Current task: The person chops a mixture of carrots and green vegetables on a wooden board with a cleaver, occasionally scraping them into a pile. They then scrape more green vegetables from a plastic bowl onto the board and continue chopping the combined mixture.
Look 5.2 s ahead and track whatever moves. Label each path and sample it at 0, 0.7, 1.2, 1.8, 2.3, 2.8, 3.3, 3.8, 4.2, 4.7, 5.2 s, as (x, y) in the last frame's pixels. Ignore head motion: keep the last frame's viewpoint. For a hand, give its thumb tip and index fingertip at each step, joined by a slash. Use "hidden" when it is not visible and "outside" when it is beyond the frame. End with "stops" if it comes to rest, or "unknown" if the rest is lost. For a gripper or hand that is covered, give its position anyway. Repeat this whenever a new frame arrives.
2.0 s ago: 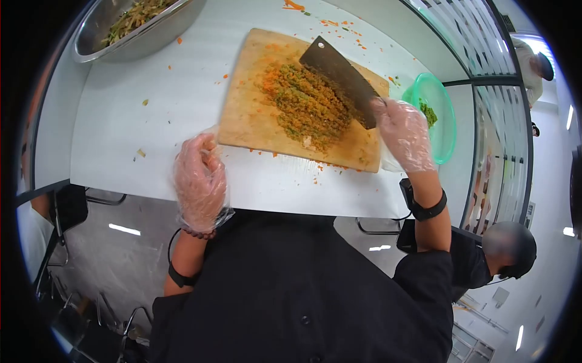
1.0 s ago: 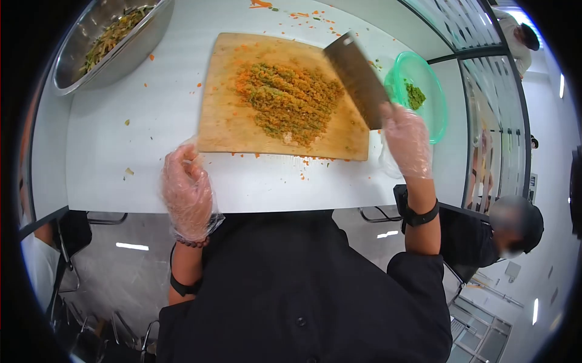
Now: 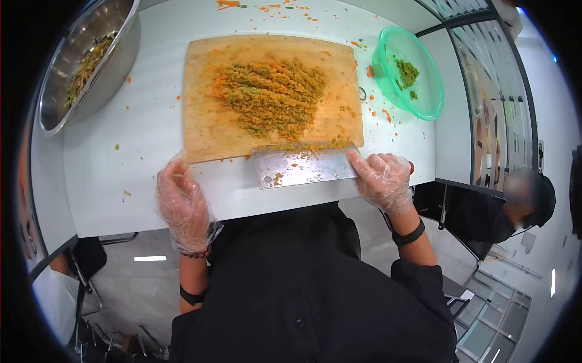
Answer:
steel cleaver: (306, 166) (274, 111) (302, 75) (291, 73) (278, 70) (275, 71) (277, 58) (284, 63) (304, 47) (330, 48) (338, 56)
pile of chopped carrots and greens: (271, 97) (271, 86) (267, 97) (288, 93) stops
right hand: (361, 166)/(351, 155) (324, 103)/(340, 101) (338, 72)/(366, 84) (342, 91)/(358, 99) (329, 93)/(347, 101) (326, 92)/(343, 101) (328, 81)/(348, 94) (331, 80)/(351, 89) (349, 77)/(359, 87) (370, 86)/(378, 95) (374, 90)/(380, 96)

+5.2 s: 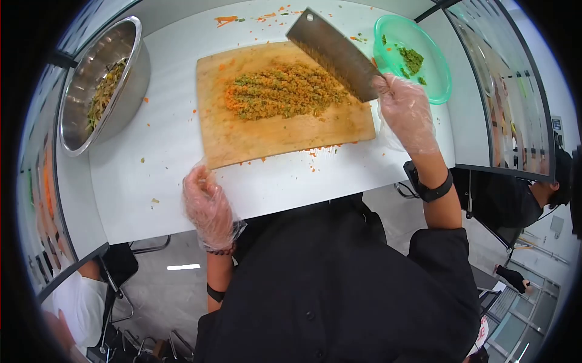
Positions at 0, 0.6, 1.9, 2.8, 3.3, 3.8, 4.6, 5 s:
steel cleaver: (335, 54) (324, 66) (270, 92) (265, 95) (267, 83) (275, 70) (278, 88) (298, 153)
left hand: (212, 189)/(201, 167) (212, 189)/(202, 167) (212, 188)/(203, 166) (212, 190)/(203, 167) (212, 189)/(203, 167) (212, 188)/(203, 168) (210, 188)/(202, 169) (224, 182)/(241, 192)
right hand: (374, 81)/(382, 86) (370, 84)/(380, 92) (317, 104)/(337, 105) (313, 105)/(330, 106) (315, 95)/(334, 99) (330, 91)/(343, 98) (340, 107)/(351, 111) (356, 147)/(354, 148)

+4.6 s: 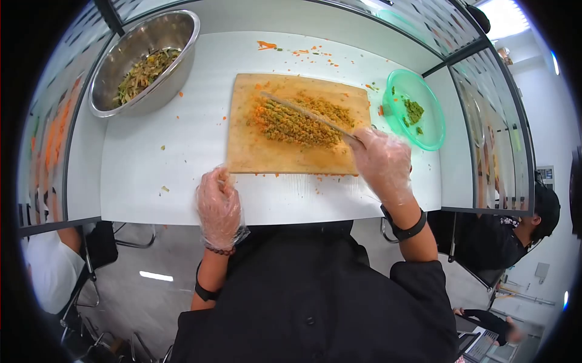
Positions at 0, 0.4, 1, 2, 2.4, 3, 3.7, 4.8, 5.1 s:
steel cleaver: (307, 115) (311, 173) (305, 157) (304, 151) (305, 137) (348, 99) (443, 100) (421, 122) (421, 129)
green plastic bowl: (414, 110) (414, 110) (414, 110) (414, 110) (414, 110) (414, 110) (414, 110) (425, 112) (426, 113)
left hand: (225, 189)/(223, 169) (244, 183)/(256, 197) (257, 160)/(259, 176) (254, 143)/(256, 168) (250, 117)/(259, 138) (215, 163)/(228, 172) (320, 171)/(318, 181) (399, 122)/(398, 127) (400, 123)/(400, 128)
right hand: (352, 140)/(361, 144) (358, 177)/(358, 176) (350, 174)/(359, 155) (350, 173)/(367, 167) (348, 162)/(365, 166) (362, 155)/(366, 164) (421, 148)/(420, 150) (433, 175)/(433, 170) (439, 183)/(437, 177)

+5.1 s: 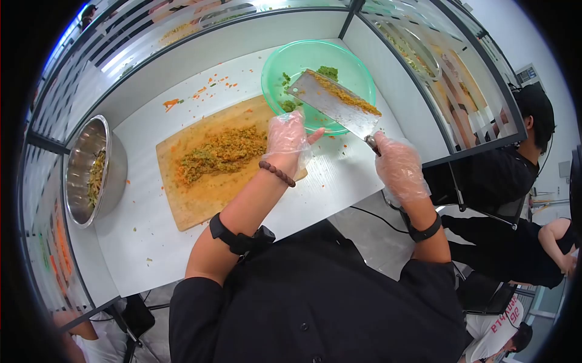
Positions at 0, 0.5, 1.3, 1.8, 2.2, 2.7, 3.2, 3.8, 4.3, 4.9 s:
steel cleaver: (336, 103) (359, 121) (388, 128) (403, 132) (392, 86) (347, 82) (356, 84) (345, 95) (361, 111) (380, 137)
green plastic bowl: (318, 86) (323, 93) (320, 91) (313, 85) (318, 81) (316, 83) (330, 89) (321, 86) stops
left hand: (301, 112)/(305, 117) (305, 116)/(308, 120) (299, 114)/(302, 117) (294, 108)/(297, 110) (300, 107)/(302, 111) (292, 107)/(293, 112) (304, 110)/(304, 117) (297, 109)/(298, 115) stops
right hand: (386, 150)/(381, 144) (414, 161)/(408, 155) (451, 170)/(445, 164) (464, 177)/(460, 174) (425, 159)/(429, 156) (386, 127)/(388, 133) (391, 127)/(397, 134) (383, 133)/(395, 143) (401, 151)/(415, 162) (425, 179)/(434, 190)

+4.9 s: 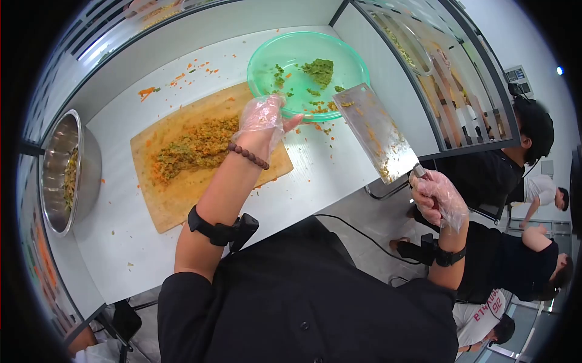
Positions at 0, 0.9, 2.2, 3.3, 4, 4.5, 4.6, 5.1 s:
steel cleaver: (375, 133) (407, 128) (189, 135) (152, 176) (167, 160) (179, 150) (192, 150) (208, 140)
green plastic bowl: (308, 76) (327, 71) stops
left hand: (283, 97)/(282, 102) (320, 91)/(322, 101) (151, 257)/(151, 249) (151, 257)/(149, 250) (150, 256)/(149, 249) (156, 260)/(151, 251) (155, 259)/(151, 250) (135, 263)/(123, 253)
right hand: (420, 180)/(427, 190) (435, 198)/(429, 197) (218, 189)/(228, 201) (190, 220)/(206, 225) (199, 206)/(212, 211) (218, 203)/(232, 212) (227, 198)/(239, 208) (244, 183)/(253, 196)

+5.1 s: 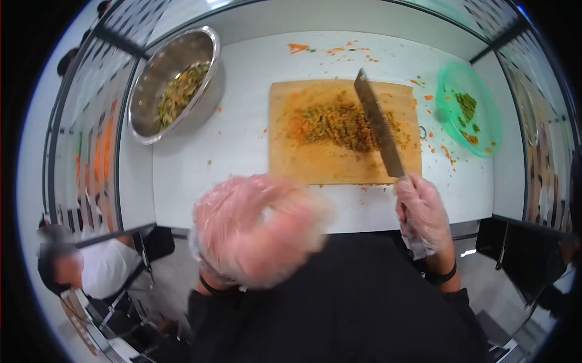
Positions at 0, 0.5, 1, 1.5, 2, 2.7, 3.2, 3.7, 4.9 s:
steel cleaver: (379, 125) (390, 133) (402, 123) (460, 105) (516, 160) (510, 171) (464, 164) (451, 145) (462, 150)
green plastic bowl: (468, 109) (468, 109) (468, 109) (468, 109) (468, 109) (475, 106) (418, 72) (419, 89) (428, 81)
left hand: (302, 214)/(303, 199) (326, 240)/(331, 216) (257, 197)/(247, 180) (267, 192)/(257, 171) (442, 156)/(433, 141) (459, 153)/(453, 127) (392, 107)/(380, 95) (380, 118)/(374, 107) (403, 106)/(400, 112)
right hand: (400, 179)/(398, 193) (408, 187)/(406, 197) (417, 172)/(414, 188) (453, 173)/(451, 177) (502, 196)/(489, 213) (497, 212)/(485, 227) (487, 203)/(484, 224) (476, 186)/(476, 208) (488, 198)/(490, 223)

